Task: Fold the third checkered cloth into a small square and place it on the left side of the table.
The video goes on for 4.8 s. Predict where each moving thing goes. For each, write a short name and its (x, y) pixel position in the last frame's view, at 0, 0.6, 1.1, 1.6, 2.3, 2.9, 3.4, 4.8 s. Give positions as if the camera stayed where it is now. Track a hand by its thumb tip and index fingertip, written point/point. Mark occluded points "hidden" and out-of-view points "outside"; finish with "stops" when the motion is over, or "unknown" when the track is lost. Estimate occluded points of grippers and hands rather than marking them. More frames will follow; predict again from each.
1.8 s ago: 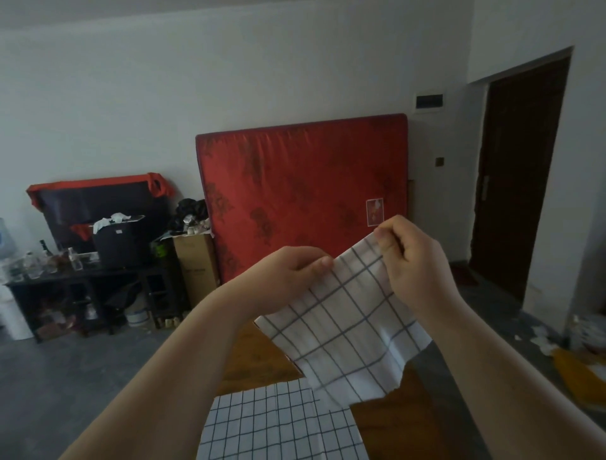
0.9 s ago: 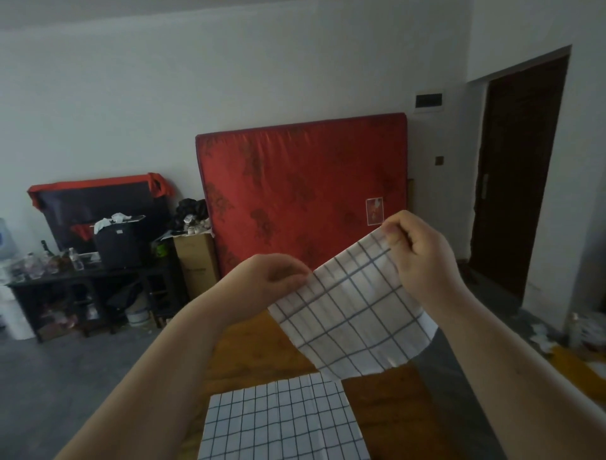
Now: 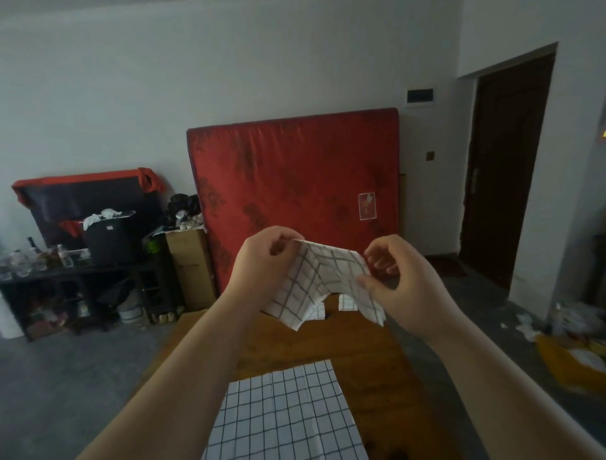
white checkered cloth: (324, 275) (325, 319) (319, 299) (337, 290) (355, 308) (351, 304) (342, 296) (347, 318)
left hand: (296, 238)/(304, 240) (312, 257)/(329, 257) (303, 241)/(314, 240) (320, 239)/(326, 244) (333, 256)/(335, 256) (325, 249)/(330, 241) (316, 242)/(320, 239) (348, 247)/(348, 257)
right hand: (356, 281)/(362, 261) (332, 286)/(327, 259) (338, 293)/(338, 291) (349, 282)/(348, 276) (376, 255)/(368, 254) (388, 247)/(376, 245) (378, 245)/(367, 243) (354, 267)/(344, 274)

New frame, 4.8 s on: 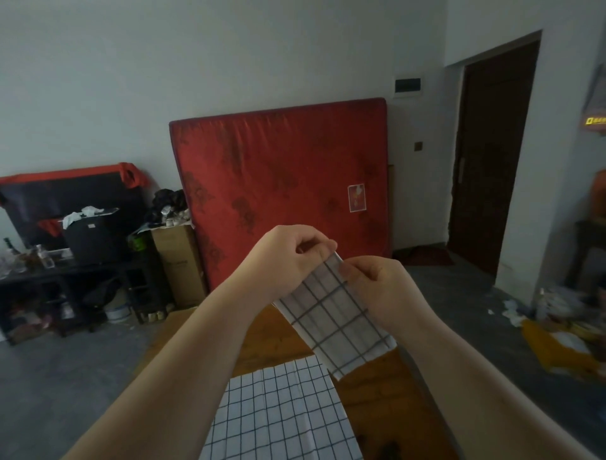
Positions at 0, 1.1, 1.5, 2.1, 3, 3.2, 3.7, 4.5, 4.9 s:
white checkered cloth: (333, 316) (288, 285) (309, 312) (288, 286) (288, 313) (295, 314) (312, 324) (335, 310) (334, 319)
left hand: (334, 241)/(334, 251) (271, 210)/(260, 234) (324, 243)/(315, 265) (272, 207)/(278, 219) (284, 228)/(290, 242) (294, 241)/(289, 227) (320, 282)/(322, 267) (303, 275)/(310, 266) (312, 273)/(315, 273)
right hand: (341, 261)/(330, 270) (355, 285)/(354, 295) (331, 267)/(323, 272) (351, 288)/(348, 306) (318, 286)/(307, 292) (317, 282)/(307, 288) (321, 287)/(317, 273) (352, 271)/(348, 270) (348, 279)/(345, 275)

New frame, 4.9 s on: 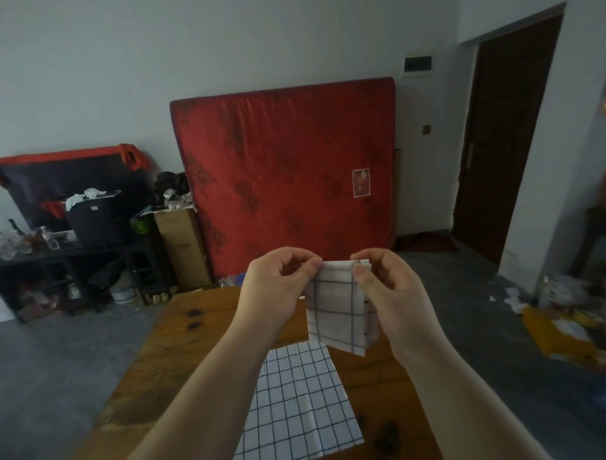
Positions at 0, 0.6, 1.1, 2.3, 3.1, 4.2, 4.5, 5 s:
white checkered cloth: (339, 305) (337, 320) (329, 333) (334, 303) (332, 310) (182, 336) (172, 313) (313, 381)
left hand: (317, 258)/(320, 258) (321, 268)/(328, 271) (326, 286)/(331, 296) (304, 294)/(311, 287) (303, 283)/(308, 287) (166, 322)/(172, 324) (167, 323)/(162, 321) (279, 410)/(291, 380)
right hand: (354, 265)/(351, 261) (363, 276)/(358, 276) (343, 287)/(340, 294) (364, 264)/(354, 277) (351, 265)/(342, 282) (199, 297)/(199, 297) (190, 330)/(191, 327) (338, 393)/(338, 378)

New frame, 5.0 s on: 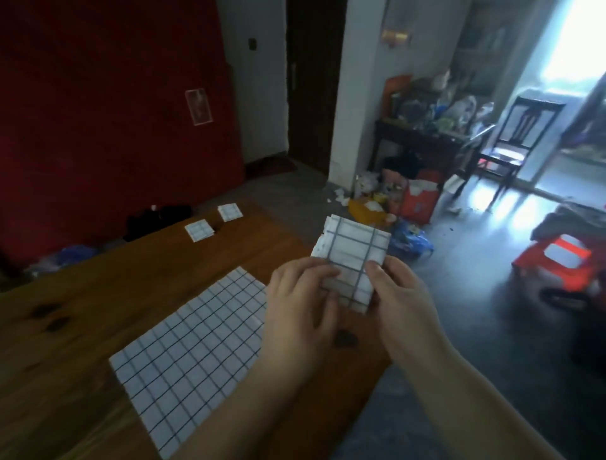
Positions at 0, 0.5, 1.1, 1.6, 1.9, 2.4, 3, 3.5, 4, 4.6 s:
white checkered cloth: (350, 261) (581, 283) outside (559, 184) (497, 156) (430, 134) (339, 131) (275, 119) (212, 109) (127, 135)
left hand: (337, 292)/(339, 266) (571, 259)/(569, 267) outside (547, 176)/(546, 180) (488, 152)/(489, 153) (424, 137)/(425, 135) (337, 134)/(336, 133) (273, 121)/(273, 122) (212, 112)/(212, 111) (130, 138)/(129, 139)
right hand: (368, 261)/(361, 252) (605, 281)/(589, 272) outside (576, 185)/(571, 186) (511, 159)/(506, 160) (437, 132)/(436, 131) (345, 130)/(343, 131) (280, 118)/(278, 119) (215, 109)/(216, 108) (134, 135)/(134, 133)

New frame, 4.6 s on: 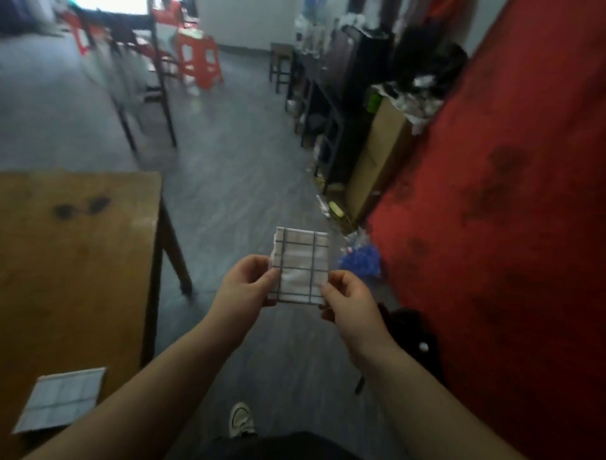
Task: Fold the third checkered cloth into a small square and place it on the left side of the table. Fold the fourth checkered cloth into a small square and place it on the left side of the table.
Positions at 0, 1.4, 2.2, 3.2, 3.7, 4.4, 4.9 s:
white checkered cloth: (299, 266) (89, 300) (93, 303) hidden hidden hidden hidden
left hand: (275, 270)/(278, 269) (95, 309)/(91, 305) (110, 315)/(81, 318) unknown
right hand: (320, 284)/(319, 284) (101, 277)/(100, 278) (113, 287)/(104, 289) unknown

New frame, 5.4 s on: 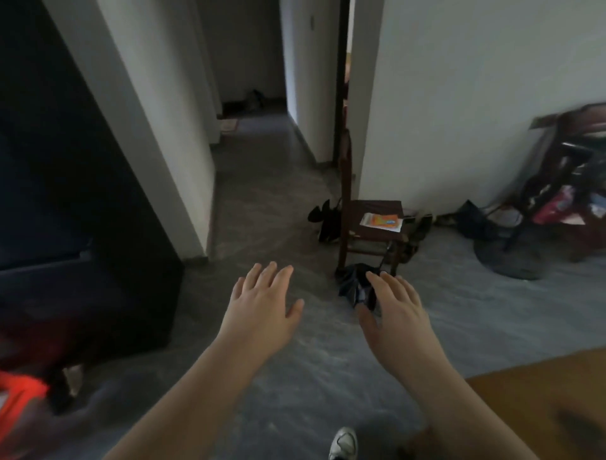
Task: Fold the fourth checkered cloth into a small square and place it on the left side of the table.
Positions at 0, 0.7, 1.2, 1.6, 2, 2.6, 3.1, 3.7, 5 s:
left hand: (302, 293)/(287, 256) (428, 183)/(427, 168) (536, 196)/(554, 187) outside outside outside outside outside outside
right hand: (359, 302)/(372, 267) (453, 198)/(470, 188) (558, 210)/(593, 214) outside outside outside outside outside outside

